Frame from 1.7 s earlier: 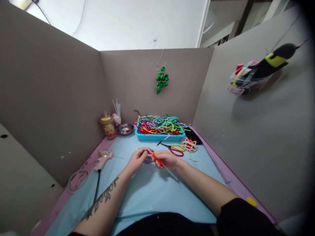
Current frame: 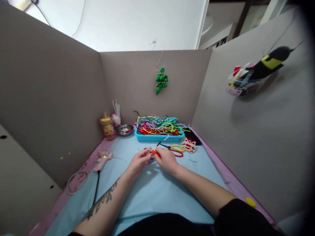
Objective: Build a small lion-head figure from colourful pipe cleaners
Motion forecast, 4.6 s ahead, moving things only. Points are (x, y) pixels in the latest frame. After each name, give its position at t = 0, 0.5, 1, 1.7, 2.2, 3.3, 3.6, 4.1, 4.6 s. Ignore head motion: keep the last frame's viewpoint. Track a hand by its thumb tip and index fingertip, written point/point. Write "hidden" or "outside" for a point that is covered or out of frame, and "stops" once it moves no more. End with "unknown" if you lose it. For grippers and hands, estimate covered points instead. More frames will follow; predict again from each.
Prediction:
orange coiled pipe cleaner: (154, 152) (153, 155) (154, 155) (152, 155) (152, 155) (152, 155) (153, 156) (152, 154) (148, 151)
left hand: (152, 155)/(152, 151) (151, 155)/(150, 156) (151, 155)/(150, 158) (151, 155)/(150, 158) (150, 154)/(149, 159) (150, 155)/(150, 158) (150, 155)/(150, 157) (147, 152)/(147, 154) (143, 148)/(142, 151)
right hand: (155, 154)/(156, 156) (150, 158)/(154, 160) (152, 157)/(154, 160) (154, 157)/(155, 160) (154, 156)/(155, 159) (153, 157)/(153, 159) (153, 157)/(153, 159) (151, 158)/(151, 152) (155, 154)/(153, 154)

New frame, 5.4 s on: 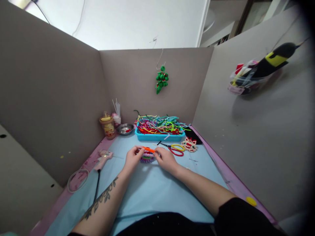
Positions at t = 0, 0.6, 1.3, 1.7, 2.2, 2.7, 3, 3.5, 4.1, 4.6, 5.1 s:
left hand: (144, 149)/(144, 149) (145, 149)/(144, 150) (145, 149)/(144, 149) (145, 149)/(144, 148) (147, 153)/(143, 143) (150, 157)/(152, 155) (149, 157)/(152, 155) (150, 153)/(149, 149) (151, 154)/(150, 154) stops
right hand: (155, 153)/(154, 155) (155, 153)/(153, 153) (155, 153)/(155, 153) (155, 153)/(155, 153) (155, 153)/(155, 156) (152, 157)/(152, 160) (153, 157)/(153, 161) (151, 154)/(154, 159) (150, 155)/(154, 161) (150, 156)/(154, 162) (151, 153)/(152, 158)

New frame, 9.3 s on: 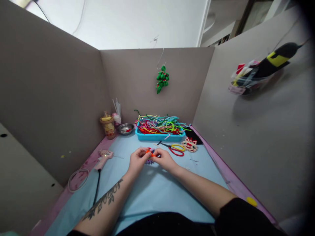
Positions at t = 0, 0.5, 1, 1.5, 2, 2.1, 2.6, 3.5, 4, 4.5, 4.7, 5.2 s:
thin translucent white stick: hidden (144, 151) (149, 154) (154, 160) (152, 156) (151, 155) (149, 151) (155, 161) stops

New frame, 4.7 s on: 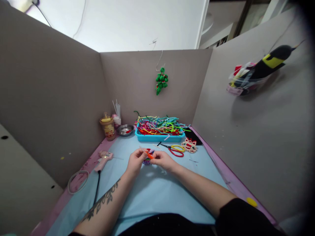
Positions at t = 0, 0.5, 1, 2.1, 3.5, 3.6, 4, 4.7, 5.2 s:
orange coiled pipe cleaner: (150, 156) (149, 153) (149, 155) (150, 156) (147, 155) (147, 155) (146, 154) (147, 155) (147, 150)
left hand: (147, 152)/(147, 153) (146, 152)/(148, 149) (146, 151)/(148, 151) (146, 152)/(147, 152) (144, 150)/(144, 152) (144, 150)/(144, 152) (142, 149)/(144, 151) (141, 150)/(143, 152) (147, 150)/(146, 145)
right hand: (149, 162)/(154, 161) (152, 156)/(153, 160) (152, 158)/(152, 164) (152, 160)/(152, 165) (150, 159)/(151, 162) (150, 158)/(152, 162) (149, 158)/(152, 163) (151, 158)/(153, 162) (151, 155)/(153, 159)

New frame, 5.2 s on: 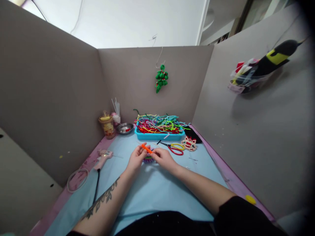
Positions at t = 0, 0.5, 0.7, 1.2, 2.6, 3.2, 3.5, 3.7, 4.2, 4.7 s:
orange coiled pipe cleaner: (146, 148) (138, 146) (128, 143) (142, 148) (150, 151) (149, 152) (152, 155) (152, 155) (148, 154) (148, 154)
left hand: (146, 149)/(145, 144) (141, 146)/(139, 145) (130, 141)/(128, 141) (146, 148)/(140, 142) (145, 151)/(147, 150) (149, 154)/(149, 150) (150, 156)/(153, 154) (151, 156)/(153, 155) (151, 154)/(151, 153) (151, 155)/(151, 154)
right hand: (151, 154)/(152, 158) (151, 155)/(152, 160) (157, 153)/(157, 157) (163, 147)/(161, 146) (155, 151)/(157, 149) (154, 153)/(156, 151) (152, 154)/(153, 154) (152, 153)/(153, 155) (151, 155)/(154, 154) (152, 157)/(151, 156)

